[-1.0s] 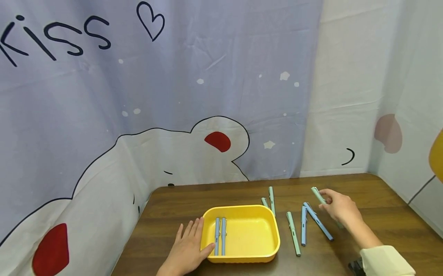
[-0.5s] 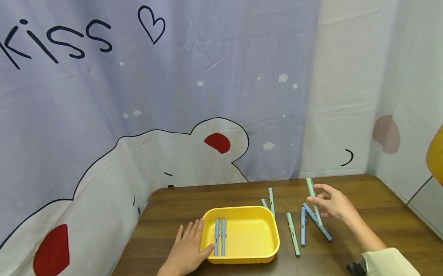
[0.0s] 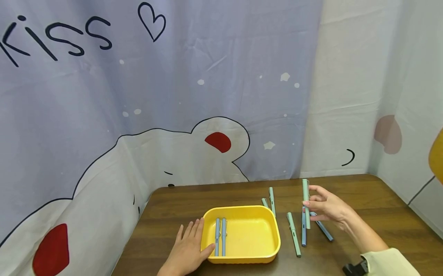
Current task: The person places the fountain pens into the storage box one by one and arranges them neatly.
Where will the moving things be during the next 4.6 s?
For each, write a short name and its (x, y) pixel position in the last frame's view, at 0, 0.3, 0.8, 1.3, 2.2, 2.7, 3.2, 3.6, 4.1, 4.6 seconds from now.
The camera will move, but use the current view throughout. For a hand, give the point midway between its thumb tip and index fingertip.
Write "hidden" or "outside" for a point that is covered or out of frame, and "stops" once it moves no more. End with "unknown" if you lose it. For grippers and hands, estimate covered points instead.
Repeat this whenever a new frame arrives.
light green fountain pen: (307, 204) (302, 204) (294, 203) (279, 207) (259, 215) (251, 219) (244, 225) (240, 230) (235, 233) (233, 235)
right hand: (300, 194) (296, 194) (288, 192) (274, 195) (255, 202) (247, 207) (240, 213) (235, 219) (230, 222) (229, 227)

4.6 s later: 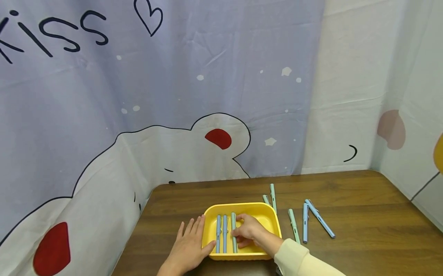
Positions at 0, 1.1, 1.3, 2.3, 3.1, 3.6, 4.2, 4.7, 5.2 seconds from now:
right hand: (230, 225) (231, 225) (232, 228) (248, 217) (284, 200) (303, 200) (312, 203) (313, 207) (313, 210)

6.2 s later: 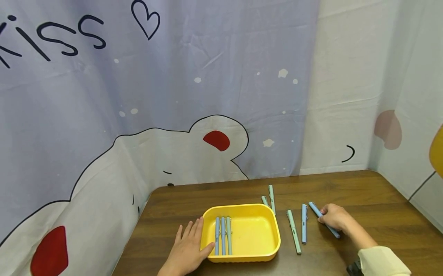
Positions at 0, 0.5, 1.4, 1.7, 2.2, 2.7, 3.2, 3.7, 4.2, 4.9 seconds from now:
light blue fountain pen: (323, 218) (325, 218) (315, 209) (315, 209) (308, 209) (297, 211) (285, 213) (275, 217) (265, 220) (254, 226)

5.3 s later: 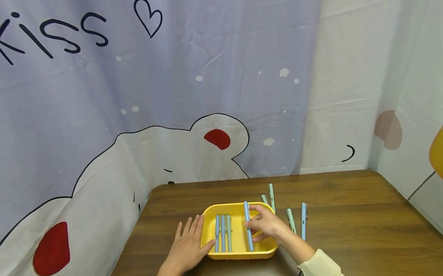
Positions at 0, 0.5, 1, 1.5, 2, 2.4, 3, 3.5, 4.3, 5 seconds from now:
light blue fountain pen: (248, 226) (244, 228) (241, 230) (239, 231) (238, 232) (237, 233) stops
right hand: (243, 215) (239, 218) (236, 220) (234, 223) (233, 225) (232, 226) (232, 227) (237, 225) (263, 207) (286, 205)

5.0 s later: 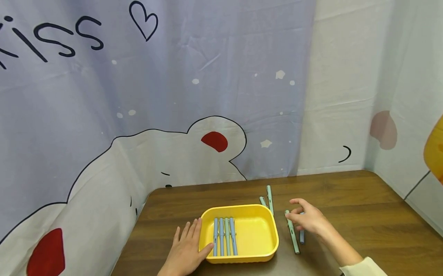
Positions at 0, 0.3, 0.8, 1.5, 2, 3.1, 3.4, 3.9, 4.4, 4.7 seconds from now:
light blue fountain pen: (302, 232) (302, 232) (302, 232) (303, 223) (306, 225) (307, 221) (302, 219) (296, 218) (286, 220) (278, 223)
right hand: (284, 207) (294, 205) (298, 208) (297, 213) (297, 213) (295, 214) (293, 210) (288, 204) (279, 202) (272, 204)

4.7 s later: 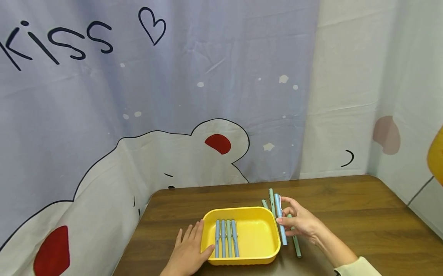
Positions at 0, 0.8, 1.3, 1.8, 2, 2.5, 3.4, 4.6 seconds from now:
light blue fountain pen: (281, 219) (267, 224) (259, 225) (253, 227) (251, 227) (247, 230) (246, 233) (244, 237)
right hand: (274, 206) (261, 211) (253, 212) (247, 215) (245, 216) (242, 220) (240, 224) (240, 230)

